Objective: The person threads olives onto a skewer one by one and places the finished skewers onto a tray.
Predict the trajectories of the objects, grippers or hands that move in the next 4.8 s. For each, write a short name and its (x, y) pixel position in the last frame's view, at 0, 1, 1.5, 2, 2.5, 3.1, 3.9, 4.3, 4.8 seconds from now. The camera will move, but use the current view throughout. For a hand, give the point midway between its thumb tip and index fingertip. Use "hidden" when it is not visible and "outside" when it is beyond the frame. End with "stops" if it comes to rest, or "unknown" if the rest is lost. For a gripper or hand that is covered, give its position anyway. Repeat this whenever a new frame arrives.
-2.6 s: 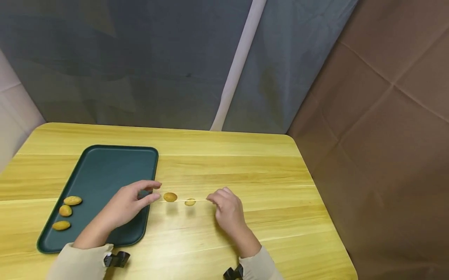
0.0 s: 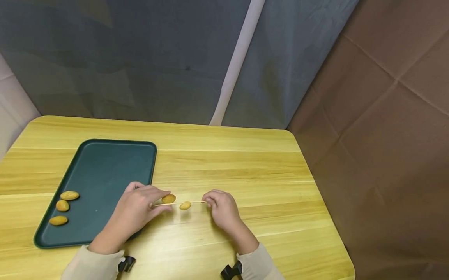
thin wooden skewer: (177, 204) (176, 204) (175, 205) (176, 203) (180, 199) (186, 198) (187, 196) (185, 197) (180, 199)
small yellow olive: (185, 206) (183, 206) (183, 207) (186, 204) (195, 199) (200, 200) (201, 198) (199, 201) (194, 202)
yellow olive: (168, 199) (167, 200) (167, 201) (160, 200) (149, 197) (147, 203) (153, 198) (154, 200) (158, 201)
left hand: (163, 201) (163, 199) (162, 201) (155, 199) (143, 194) (141, 200) (148, 195) (149, 198) (154, 199)
right hand: (194, 199) (193, 199) (193, 201) (199, 198) (207, 194) (212, 193) (213, 193) (212, 195) (208, 196)

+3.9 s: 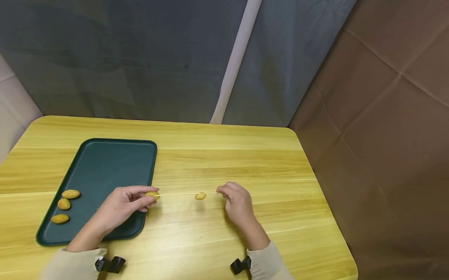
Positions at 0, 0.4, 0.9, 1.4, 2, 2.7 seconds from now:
thin wooden skewer: (187, 194) (185, 196) (180, 198) (177, 197) (177, 197) (177, 191)
small yellow olive: (201, 196) (199, 199) (194, 200) (191, 200) (189, 200) (189, 196)
yellow olive: (153, 196) (154, 199) (158, 199) (164, 198) (171, 197) (175, 193)
left hand: (148, 193) (149, 196) (154, 198) (161, 197) (168, 195) (159, 194)
right hand: (213, 192) (212, 194) (208, 195) (206, 195) (204, 195) (199, 193)

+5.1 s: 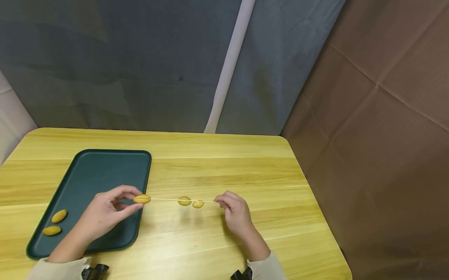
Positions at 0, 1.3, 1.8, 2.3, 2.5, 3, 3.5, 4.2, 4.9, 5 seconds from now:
thin wooden skewer: (182, 200) (183, 202) (183, 203) (183, 204) (182, 205) (179, 205) (176, 206) (174, 206) (176, 210) (174, 210)
small yellow olive: (198, 204) (199, 204) (198, 206) (198, 206) (197, 207) (194, 208) (191, 208) (188, 209) (189, 213) (188, 214)
yellow olive: (184, 201) (185, 202) (184, 204) (184, 205) (183, 206) (180, 206) (176, 207) (174, 207) stops
yellow olive: (142, 199) (150, 203) (152, 205) (154, 206) (156, 206) (159, 206) stops
left hand: (134, 200) (143, 203) (144, 206) (147, 207) (148, 207) (151, 207) (152, 208) (152, 206) stops
right hand: (207, 201) (210, 200) (210, 201) (210, 201) (210, 202) (207, 202) (204, 203) (197, 204) (183, 212) (182, 212)

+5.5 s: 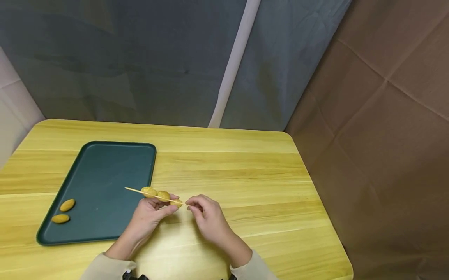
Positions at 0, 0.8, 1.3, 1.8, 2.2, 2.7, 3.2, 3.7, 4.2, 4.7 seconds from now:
thin wooden skewer: (161, 198) (161, 194) (157, 201) (156, 200) (170, 190) (173, 190) (165, 190) (168, 188) (174, 188) (176, 189)
small yellow olive: (177, 203) (174, 200) (179, 206) (185, 207) (196, 199) (198, 197) (192, 198) (193, 195) (198, 195) (201, 197)
yellow olive: (163, 196) (160, 195) (156, 205) (154, 204) (167, 193) (171, 192) (178, 195) (181, 192) (186, 193) (188, 195)
yellow olive: (149, 192) (144, 191) (139, 203) (137, 201) (152, 189) (156, 190) (147, 191) (149, 189) (156, 188) (159, 191)
left hand: (169, 202) (169, 200) (175, 204) (179, 205) (161, 190) (165, 191) (172, 193) (169, 191) (149, 186) (152, 190)
right hand: (179, 205) (187, 202) (185, 204) (184, 206) (193, 199) (195, 197) (191, 197) (191, 193) (196, 194) (198, 195)

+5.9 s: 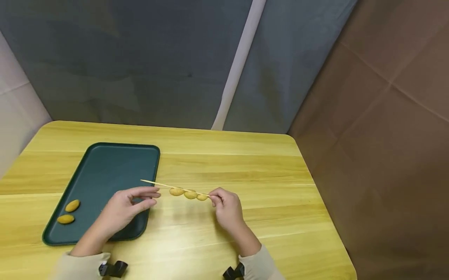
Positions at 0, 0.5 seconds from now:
thin wooden skewer: (179, 188) (188, 187)
left hand: (147, 193) (61, 203)

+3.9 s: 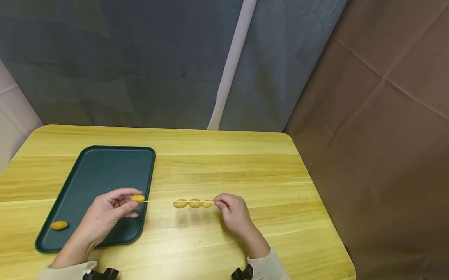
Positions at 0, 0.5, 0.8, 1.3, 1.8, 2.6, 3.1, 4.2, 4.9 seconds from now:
left hand: (134, 197) (131, 201) (135, 202) (133, 199) (133, 201) (139, 203) (127, 199) (115, 187) (128, 198)

